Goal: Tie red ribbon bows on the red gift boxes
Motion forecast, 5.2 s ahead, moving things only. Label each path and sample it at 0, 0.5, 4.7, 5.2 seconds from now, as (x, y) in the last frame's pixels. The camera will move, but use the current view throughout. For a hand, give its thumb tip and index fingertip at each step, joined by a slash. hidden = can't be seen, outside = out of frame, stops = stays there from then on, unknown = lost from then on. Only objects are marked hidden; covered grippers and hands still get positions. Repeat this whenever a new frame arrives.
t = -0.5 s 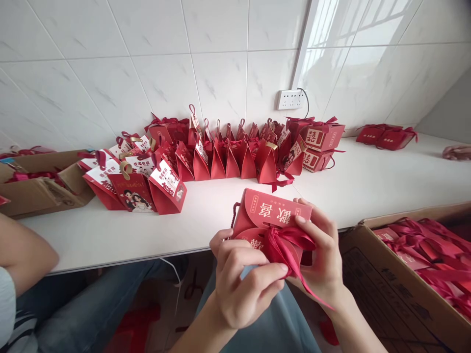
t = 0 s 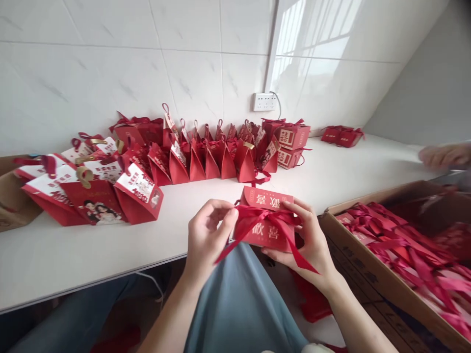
red gift box with ribbon bow and cord handle: (265, 221) (358, 223) hidden hidden
left hand: (235, 211)/(235, 214) (245, 215)/(245, 202) unknown
right hand: (268, 247)/(287, 203) (376, 220)/(345, 211) unknown

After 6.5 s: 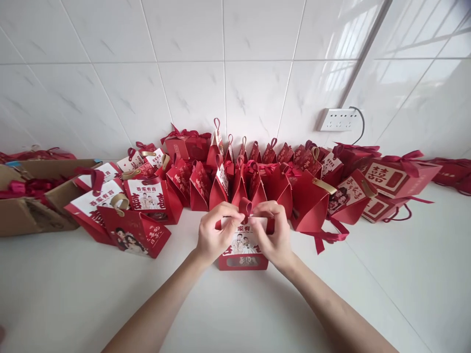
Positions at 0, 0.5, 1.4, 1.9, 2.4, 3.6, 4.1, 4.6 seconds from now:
red gift box with white illustrated flap and window: (244, 242) (244, 248) (245, 250) (245, 250) (247, 251) (246, 255) (254, 256) (263, 251)
left hand: (241, 215)/(241, 219) (239, 225)/(253, 215) (241, 225)/(252, 214) (242, 226)/(250, 214) (246, 224)/(239, 222) (244, 230)/(256, 226) (243, 233)/(257, 229) (250, 238)/(258, 230)
right hand: (251, 218)/(254, 215) (250, 230)/(253, 227) (250, 225)/(254, 228) (252, 225)/(253, 227) (251, 225)/(257, 225) (255, 232)/(255, 225) (253, 231)/(253, 229) (251, 237)/(254, 233)

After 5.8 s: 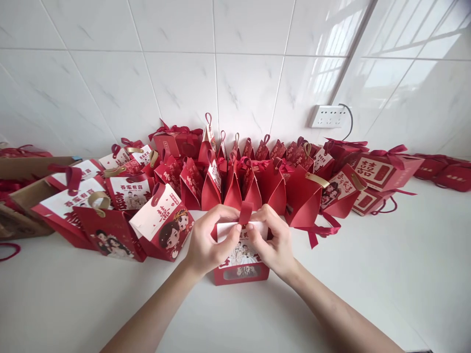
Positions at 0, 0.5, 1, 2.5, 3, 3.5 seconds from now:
red gift box with white illustrated flap and window: (241, 254) (241, 253) (241, 254) (236, 236) (259, 225) (275, 267)
left hand: (239, 225)/(242, 220) (239, 225)/(240, 229) (240, 228)/(239, 226) unknown
right hand: (250, 222)/(250, 230) (249, 223)/(254, 235) (252, 225)/(253, 235) (243, 236)/(265, 194) outside (285, 302)/(298, 238)

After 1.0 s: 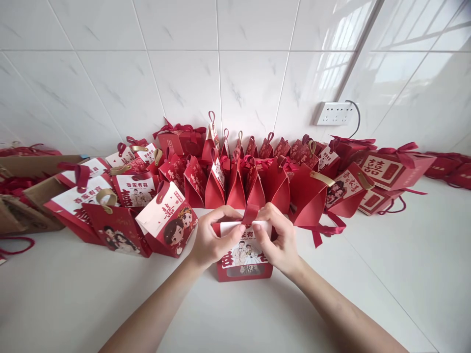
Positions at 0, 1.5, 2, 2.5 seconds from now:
red gift box with white illustrated flap and window: (244, 252) (239, 234) (262, 224) (278, 265)
right hand: (255, 223)/(256, 233) (246, 235)/(268, 192) outside (288, 301)/(301, 237)

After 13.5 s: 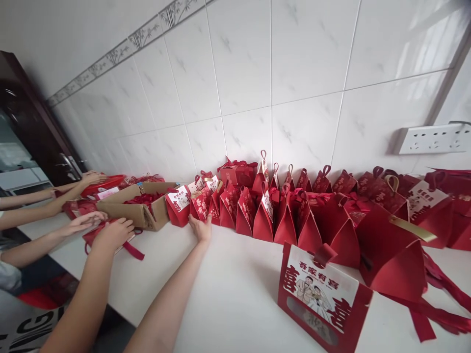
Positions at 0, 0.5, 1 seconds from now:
red floral gift box with gold loop: (202, 204) (199, 211) (224, 304)
left hand: (206, 212)/(199, 210) (199, 223)/(192, 220) (209, 340)/(203, 307)

